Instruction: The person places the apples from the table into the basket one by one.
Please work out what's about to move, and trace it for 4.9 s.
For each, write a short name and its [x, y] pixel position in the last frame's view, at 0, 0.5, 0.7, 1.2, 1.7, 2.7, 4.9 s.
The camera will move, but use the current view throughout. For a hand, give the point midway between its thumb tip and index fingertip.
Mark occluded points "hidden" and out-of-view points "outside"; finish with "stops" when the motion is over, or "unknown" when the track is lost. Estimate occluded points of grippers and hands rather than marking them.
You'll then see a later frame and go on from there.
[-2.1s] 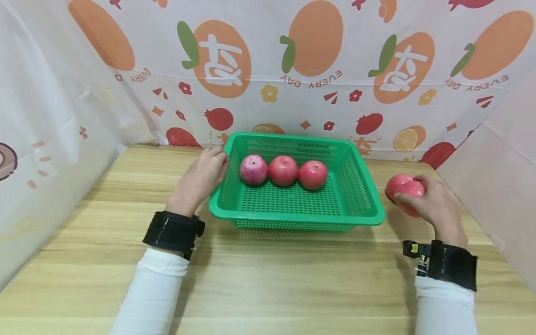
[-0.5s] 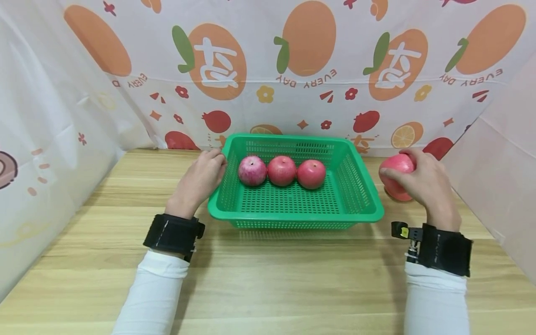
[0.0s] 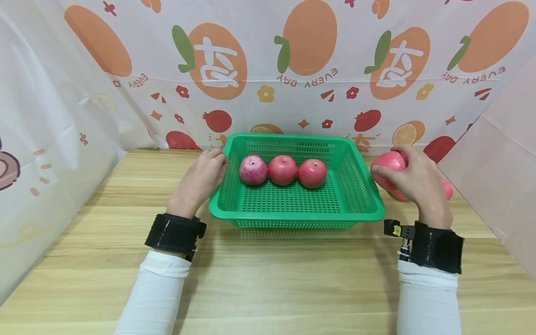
red apple: [389, 169] [378, 162] [374, 162] [364, 159] [353, 159] [330, 161] [294, 162]
right hand: [372, 156] [359, 150] [354, 149] [343, 148] [330, 147] [308, 153] [269, 161]

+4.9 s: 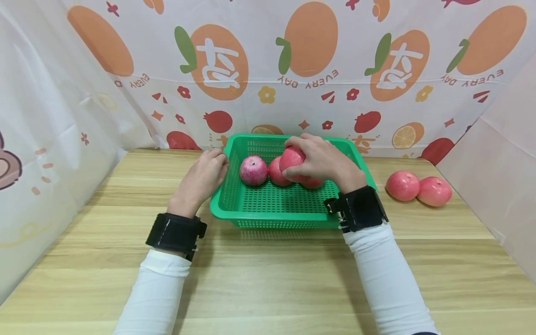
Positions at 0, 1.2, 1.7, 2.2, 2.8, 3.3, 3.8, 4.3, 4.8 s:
red apple: [295, 163] [280, 163] [274, 168] [270, 172] [267, 179] [267, 183] [266, 187] [266, 192] [260, 200]
right hand: [270, 161] [255, 164] [248, 169] [243, 172] [238, 179] [240, 185] [238, 190] [238, 196] [238, 198]

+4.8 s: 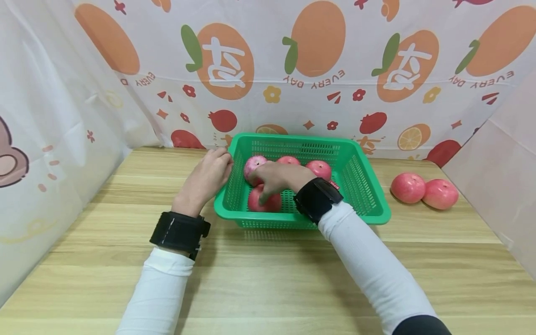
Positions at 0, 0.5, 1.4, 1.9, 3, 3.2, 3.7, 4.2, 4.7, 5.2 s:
right hand: [243, 198] [242, 197] [242, 196] [246, 182] [274, 171] [280, 169] [298, 159] [316, 158] [328, 158] [337, 158]

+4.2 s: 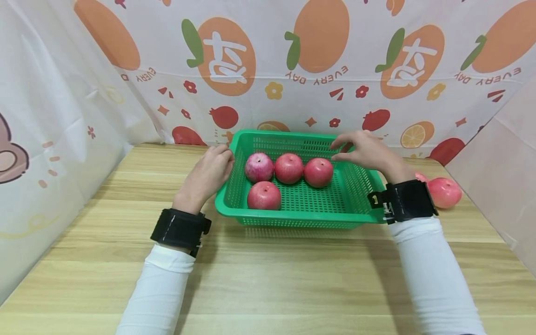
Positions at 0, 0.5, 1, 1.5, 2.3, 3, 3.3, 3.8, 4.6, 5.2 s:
red apple: [416, 180] [416, 180] [416, 180] [416, 180] [416, 180] [416, 180] [416, 180] [416, 180] [416, 180] [408, 191]
right hand: [318, 155] [330, 156] [340, 156] [346, 157] [364, 159] [372, 161] [382, 161] [388, 167] [392, 179] [382, 186]

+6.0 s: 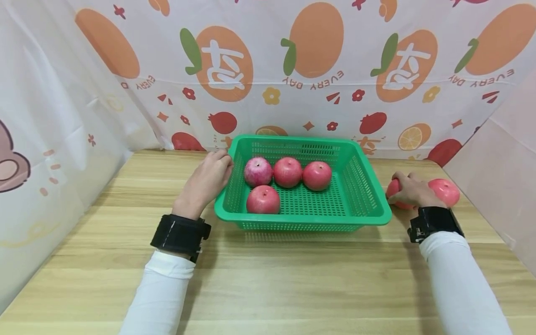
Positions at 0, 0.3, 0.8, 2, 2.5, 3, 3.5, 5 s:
red apple: [402, 194] [402, 194] [402, 193] [403, 171] [402, 167] [399, 160] [396, 156] [379, 149]
right hand: [377, 190] [378, 190] [378, 190] [383, 162] [380, 157] [378, 151] [375, 146] [357, 140]

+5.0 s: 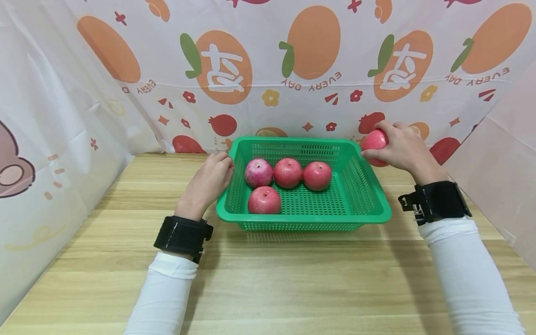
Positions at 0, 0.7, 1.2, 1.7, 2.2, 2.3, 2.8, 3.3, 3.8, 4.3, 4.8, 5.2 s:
red apple: [377, 148] [371, 148] [366, 147] [360, 149] [353, 151] [352, 151] [346, 153] [340, 156] [332, 161] [326, 165] [322, 167] [321, 168]
right hand: [356, 140] [349, 140] [343, 139] [338, 141] [330, 145] [329, 145] [322, 148] [316, 152] [308, 158] [303, 162] [300, 164] [298, 166]

